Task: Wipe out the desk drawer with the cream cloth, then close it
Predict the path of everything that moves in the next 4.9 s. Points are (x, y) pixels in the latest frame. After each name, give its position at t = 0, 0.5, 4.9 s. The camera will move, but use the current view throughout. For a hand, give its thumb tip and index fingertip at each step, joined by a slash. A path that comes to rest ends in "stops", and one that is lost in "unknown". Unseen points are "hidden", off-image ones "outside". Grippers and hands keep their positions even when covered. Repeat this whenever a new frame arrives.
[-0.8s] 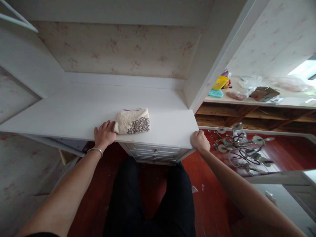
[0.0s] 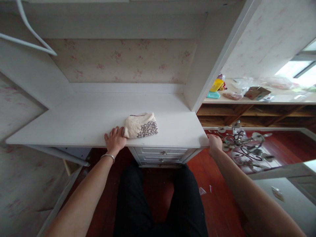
left hand: (123, 134)/(123, 127) (122, 134)/(122, 128) (140, 133)/(146, 124)
right hand: (206, 134)/(205, 135) (164, 159)/(163, 153) unknown

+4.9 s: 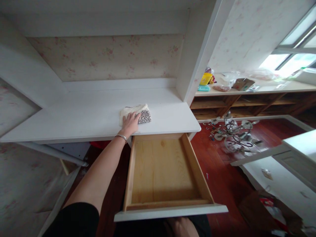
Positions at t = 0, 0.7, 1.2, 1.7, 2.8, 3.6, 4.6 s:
cream cloth with brown pattern: (138, 115) (151, 155) (152, 151) (153, 152) (174, 149) (173, 178) hidden
left hand: (136, 123)/(141, 115) (149, 167)/(160, 155) (152, 162)/(157, 147) (160, 161)/(157, 148) (186, 156)/(180, 145) (182, 198)/(179, 172) unknown

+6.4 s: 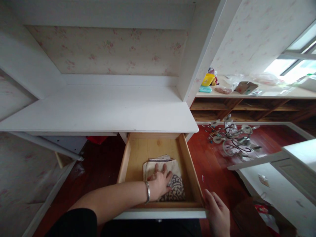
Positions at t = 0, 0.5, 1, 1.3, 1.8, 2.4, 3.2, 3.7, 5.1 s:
cream cloth with brown pattern: (164, 178) (145, 172) (147, 150) (158, 154) (171, 152) (170, 179) (146, 162) (152, 152) (163, 177)
left hand: (173, 192)/(174, 173) (149, 180)/(151, 166) (150, 155)/(154, 149) (164, 160)/(165, 149) (178, 159)/(177, 149) (176, 194)/(178, 173) (145, 171)/(151, 159) (152, 161)/(157, 149) (167, 190)/(169, 173)

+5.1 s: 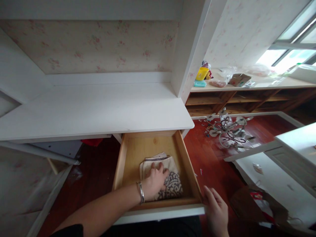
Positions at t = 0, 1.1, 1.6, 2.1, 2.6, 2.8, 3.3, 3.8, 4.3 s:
cream cloth with brown pattern: (161, 176) hidden (166, 148) (167, 173) (150, 179) (141, 179) (143, 152) (151, 150) (167, 148)

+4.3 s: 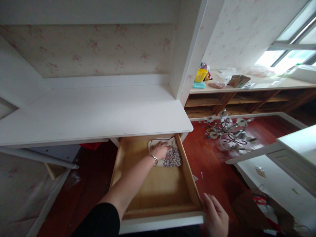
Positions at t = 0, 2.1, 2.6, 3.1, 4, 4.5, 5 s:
cream cloth with brown pattern: (165, 152) (148, 155) (165, 152) (169, 184) (150, 164) (141, 154) (158, 154)
left hand: (169, 159)/(173, 147) (149, 162)/(155, 151) (168, 159)/(173, 148) (172, 196)/(177, 181) unknown

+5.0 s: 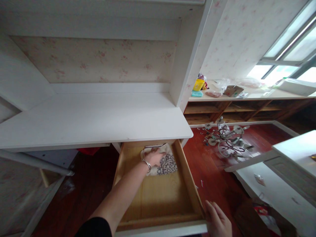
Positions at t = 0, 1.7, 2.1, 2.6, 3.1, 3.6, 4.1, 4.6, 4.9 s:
cream cloth with brown pattern: (159, 160) (145, 193) (141, 164) (147, 161) (157, 174) (170, 191) (146, 193) (141, 163) (141, 161)
left hand: (160, 167)/(167, 155) (142, 204)/(153, 184) (139, 171)/(147, 159) (146, 168)/(153, 156) unknown
right hand: (205, 204)/(210, 216) (204, 203)/(211, 219) (204, 204)/(208, 215) (205, 204)/(207, 214) (206, 203)/(208, 215) (206, 203)/(208, 215) (205, 203)/(209, 217) (204, 203)/(208, 216) (197, 198)/(202, 210)

